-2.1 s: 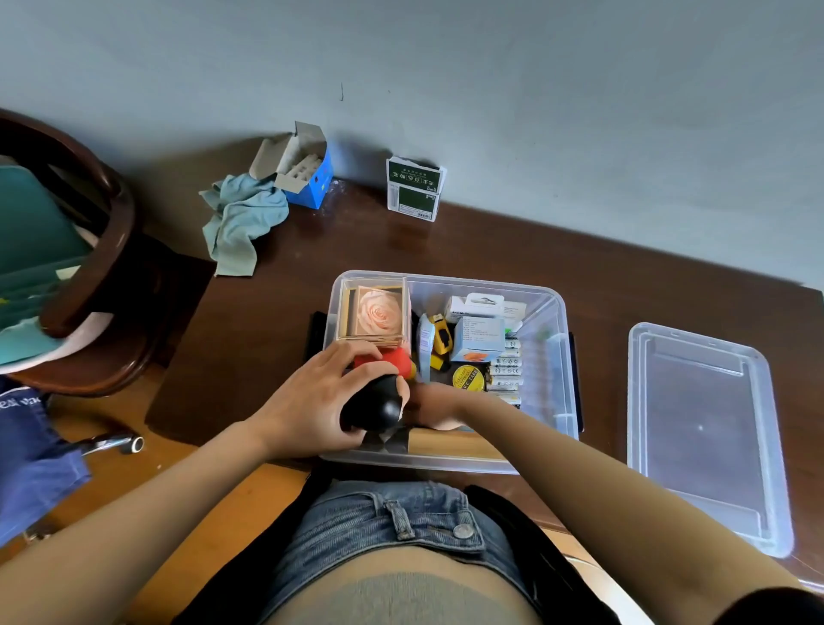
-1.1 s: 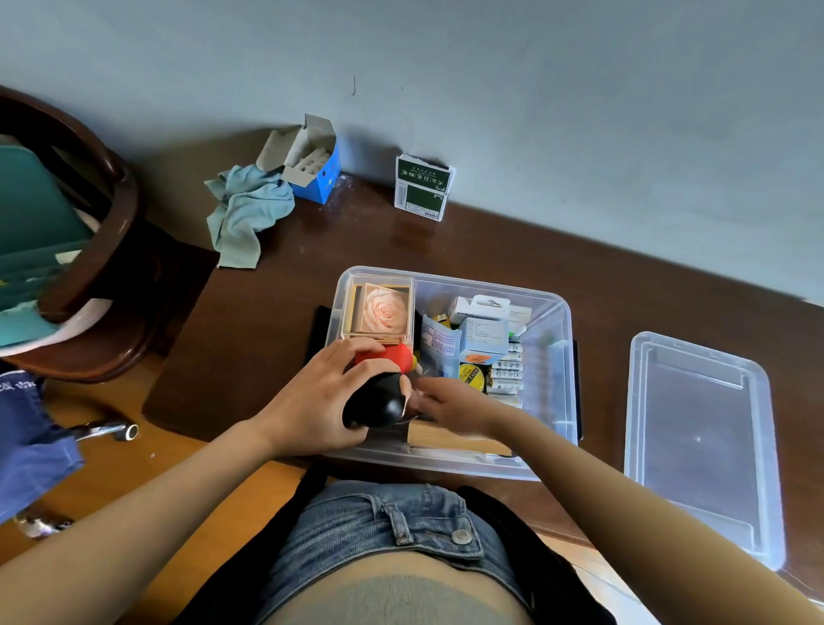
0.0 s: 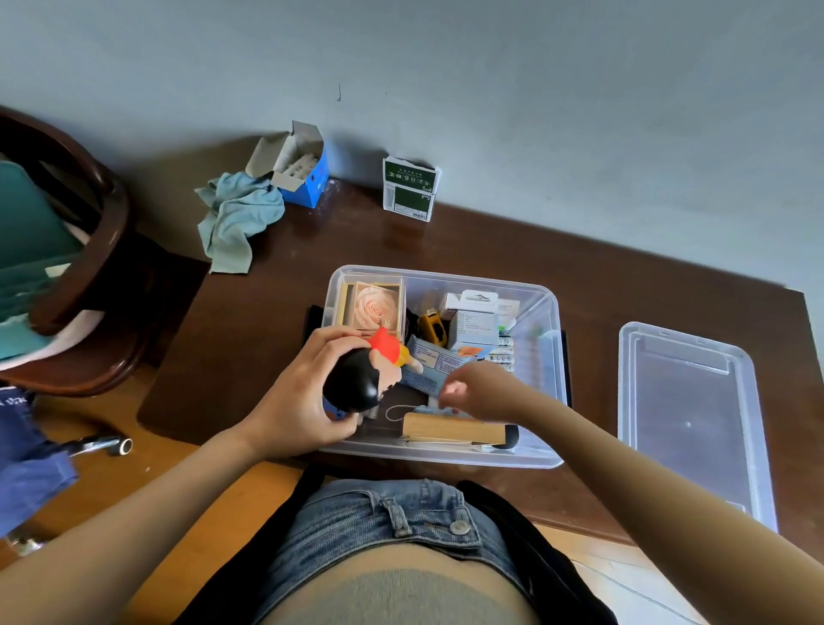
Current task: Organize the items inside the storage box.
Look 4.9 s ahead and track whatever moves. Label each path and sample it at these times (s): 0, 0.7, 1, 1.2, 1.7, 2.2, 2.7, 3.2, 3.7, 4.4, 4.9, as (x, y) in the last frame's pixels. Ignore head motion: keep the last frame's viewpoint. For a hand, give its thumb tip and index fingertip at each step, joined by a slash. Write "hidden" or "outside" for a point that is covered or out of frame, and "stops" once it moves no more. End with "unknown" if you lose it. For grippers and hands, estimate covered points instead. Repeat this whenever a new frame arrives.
cartoon boy figurine: (371, 370) (353, 366) (354, 366) (348, 364) (349, 364) (375, 383) (389, 388) (393, 390) stops
left hand: (359, 409)/(368, 341) (348, 404)/(355, 337) (354, 402)/(355, 339) (352, 401)/(349, 337) (354, 401)/(351, 336) (369, 418)/(380, 357) (386, 421)/(397, 359) (391, 424)/(398, 363) stops
right hand: (436, 397)/(439, 402) (390, 407)/(397, 394) (398, 406)/(392, 389) (410, 398)/(390, 383) (391, 400)/(396, 386) (475, 386)/(479, 390) (509, 386)/(500, 384) (482, 377)/(487, 374) (489, 377)/(490, 384) (486, 369)/(486, 371) (482, 378)/(487, 382)

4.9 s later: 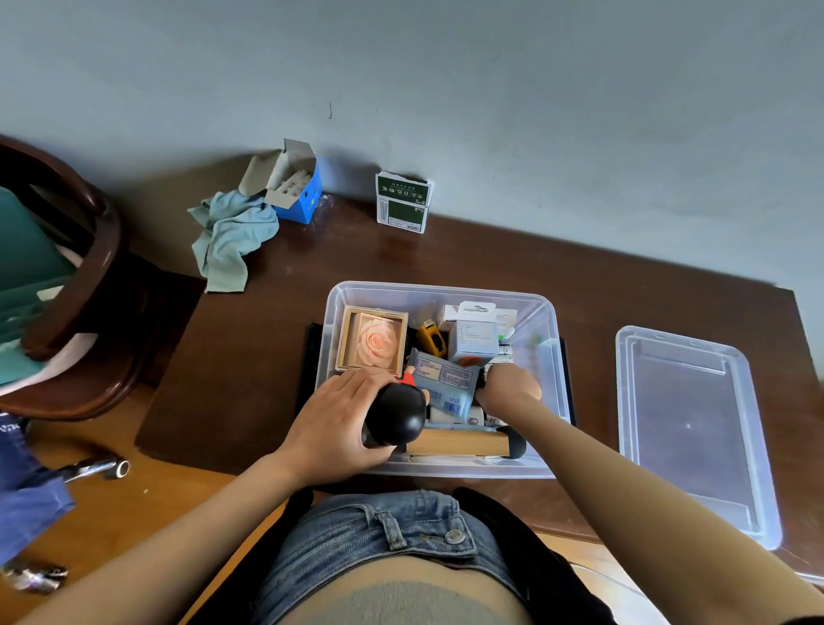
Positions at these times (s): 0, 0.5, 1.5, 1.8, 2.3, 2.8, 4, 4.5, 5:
clear box with pink rose: (373, 341) (373, 341) (382, 343) (388, 342) (431, 341) (469, 382) (491, 391) stops
light blue packet: (444, 387) (440, 387) (465, 396) (462, 402) stops
coiled black cable: hidden hidden hidden hidden hidden (383, 338) (389, 339) (381, 313) (393, 338)
left hand: (399, 444)/(398, 382) (398, 442)/(402, 382) (366, 376)/(380, 335) (380, 369)/(399, 305) (440, 382)/(432, 296) (352, 314)/(366, 303) (386, 355)/(371, 336) (375, 314)/(354, 323) (386, 349)/(379, 336)
right hand: (482, 389)/(487, 392) (469, 401)/(478, 399) (485, 396)/(494, 402) (496, 397)/(499, 395) (435, 334)/(429, 337) (492, 389)/(466, 369) (504, 400)/(479, 378) (498, 401)/(473, 380) (497, 399)/(473, 380)

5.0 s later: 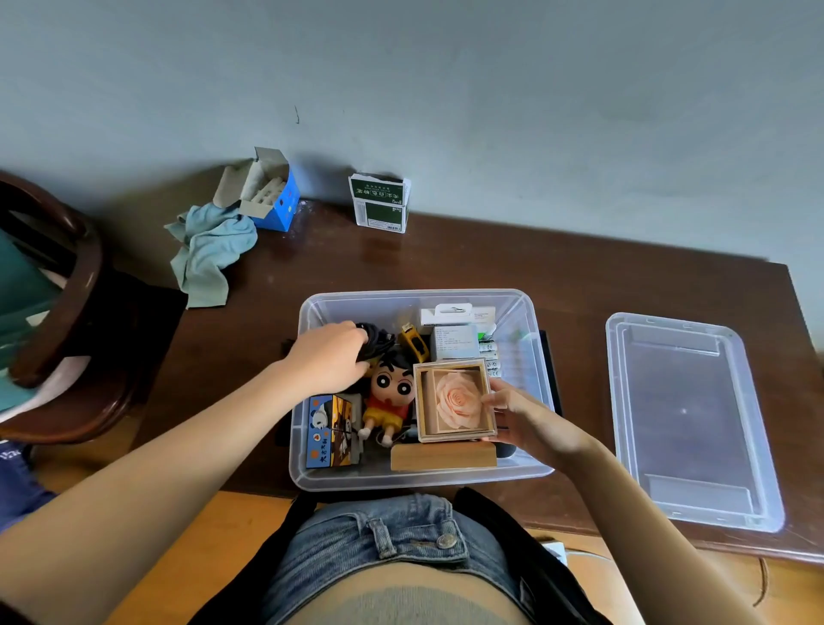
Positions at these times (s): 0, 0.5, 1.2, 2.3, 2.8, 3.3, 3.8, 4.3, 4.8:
cartoon boy figurine: (389, 397) (389, 397) (389, 397) (389, 397) (389, 397) (389, 397) (375, 421) (419, 393) (466, 386)
clear box with pink rose: (455, 401) (416, 397) (335, 323) (289, 327) (311, 326) (314, 328) stops
coiled black cable: (372, 344) (349, 371) stops
orange and blue panda puzzle block: (330, 430) (330, 430) (330, 430) (342, 421) (482, 395) (508, 407) stops
left hand: (368, 356)/(362, 342) (417, 375)/(416, 341) (304, 299)/(324, 295) (246, 305)/(282, 298) (273, 307)/(301, 301) (274, 311)/(297, 308) (277, 313)/(299, 307) (272, 308)/(297, 304) (282, 309)/(303, 306)
right hand: (479, 401)/(458, 382) (443, 392)/(420, 382) (421, 439)/(413, 431) (355, 407)/(328, 391) (484, 375)/(485, 355) (380, 400)/(354, 392) (401, 405)/(368, 393) (433, 423)/(409, 363) (479, 382)/(464, 351)

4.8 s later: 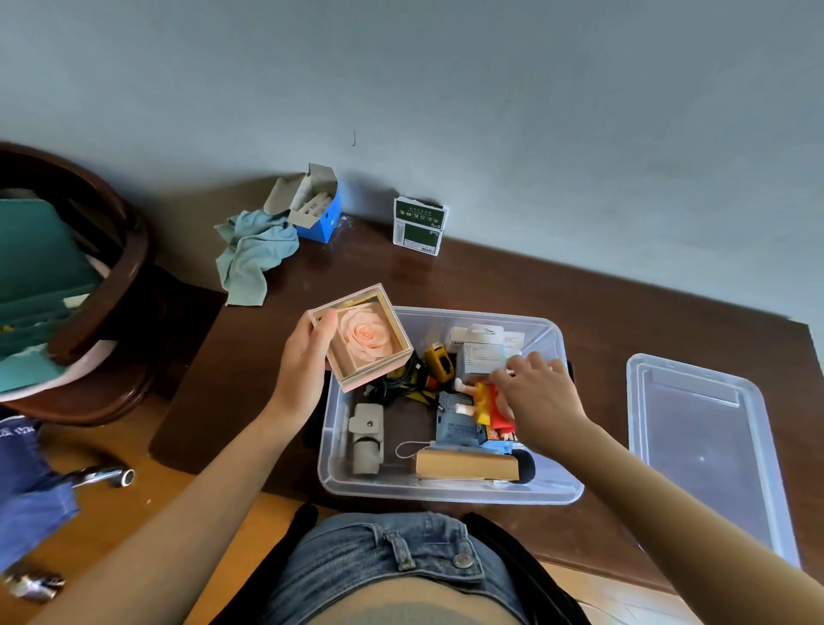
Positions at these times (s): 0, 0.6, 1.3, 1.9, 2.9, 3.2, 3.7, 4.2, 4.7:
cartoon boy figurine: (494, 406) (485, 417) (519, 399) stops
clear box with pink rose: (363, 335) (361, 335) (354, 331) (371, 340) (394, 433) (398, 438) (384, 454) (385, 460) (380, 461)
gray-white gadget with strap: (367, 438) (367, 438) (369, 447) (421, 425) (467, 410) (470, 411) (466, 414) (442, 419) (429, 430)
left hand: (331, 312)/(350, 312) (330, 315)/(348, 313) (321, 312)/(345, 310) (353, 315)/(361, 318) (429, 410)/(411, 382) (390, 424)/(417, 397) (380, 469)/(408, 418) (385, 468)/(403, 412) (367, 466)/(397, 422)
right hand: (506, 404)/(493, 373) (488, 403)/(471, 383) (384, 425)/(362, 411) (435, 441)/(426, 406) (454, 442)/(456, 408) (457, 444)/(462, 413) (453, 447)/(456, 414) (432, 441)/(437, 432) (408, 434)/(422, 415)

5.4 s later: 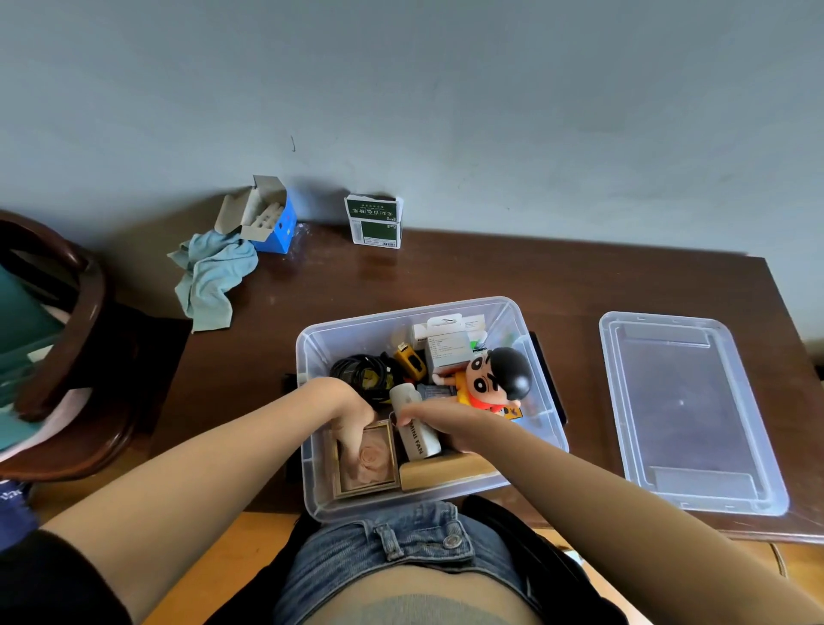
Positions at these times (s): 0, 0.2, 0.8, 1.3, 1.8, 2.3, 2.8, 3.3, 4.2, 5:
cartoon boy figurine: (487, 379) (487, 379) (487, 379) (479, 380) (473, 382) (386, 380) (384, 373) (365, 371) hidden (356, 369)
orange and blue panda puzzle block: (510, 411) (510, 411) (510, 411) (510, 411) (510, 411) (510, 411) (468, 403) (449, 399) (372, 365) (361, 436)
left hand: (360, 475)/(365, 435) (371, 457)/(367, 432) (373, 440)/(387, 402) (406, 416)/(420, 404) (404, 353)/(416, 353) (368, 348)/(373, 344) (371, 352)/(370, 322) (339, 353)/(339, 327) (369, 374)/(358, 337) (346, 422)/(331, 435)
right hand: (394, 425)/(401, 421) (396, 419)/(402, 410) (410, 429)/(427, 397) (475, 394)/(489, 338) (480, 410)/(487, 358) (413, 406)/(420, 368) (484, 411)/(474, 371) (449, 438)/(437, 363) (386, 382)/(398, 353) (367, 409)/(344, 397)

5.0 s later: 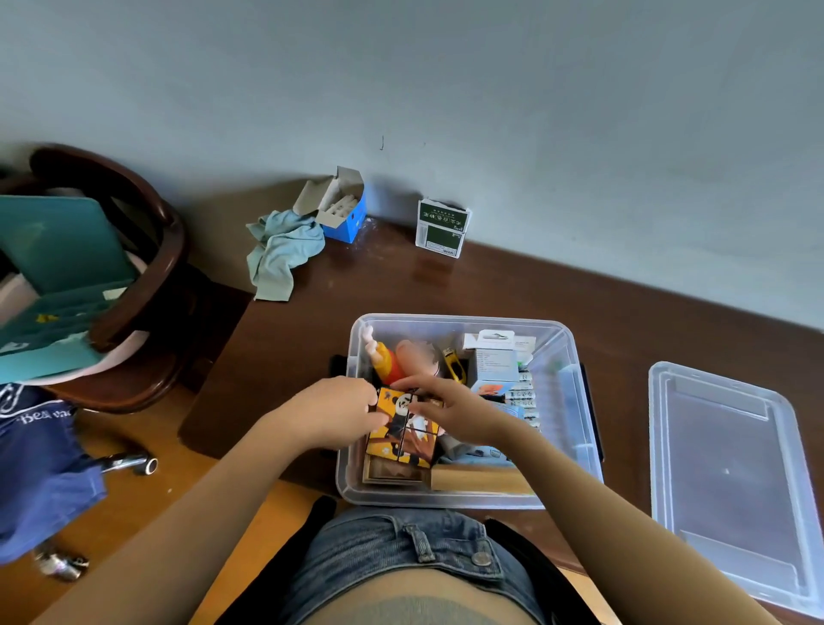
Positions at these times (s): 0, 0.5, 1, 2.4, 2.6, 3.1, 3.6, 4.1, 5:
cartoon boy figurine: (402, 361) (402, 361) (402, 361) (457, 375) (450, 403) (451, 437) (521, 433) (512, 427) (539, 419)
coiled black cable: (437, 380) (437, 380) (437, 380) (437, 380) (437, 380) (437, 380) (451, 377) (437, 372) (479, 361)
orange and blue panda puzzle block: (403, 427) (395, 458) stops
left hand: (388, 411)/(371, 420) (425, 426)/(429, 405) (426, 415)/(420, 422) (434, 399)/(442, 363) (424, 428)/(435, 382) (428, 418)/(435, 412) (431, 368)/(425, 387) (415, 408)/(414, 378) (434, 382)/(453, 370)
right hand: (408, 403)/(388, 387) (448, 402)/(434, 404) (498, 419)/(500, 427) (503, 347)/(450, 372) (486, 368)/(451, 381) (456, 429)/(450, 395) (522, 415)/(535, 403) (516, 428)/(523, 397) (452, 375)/(453, 365)

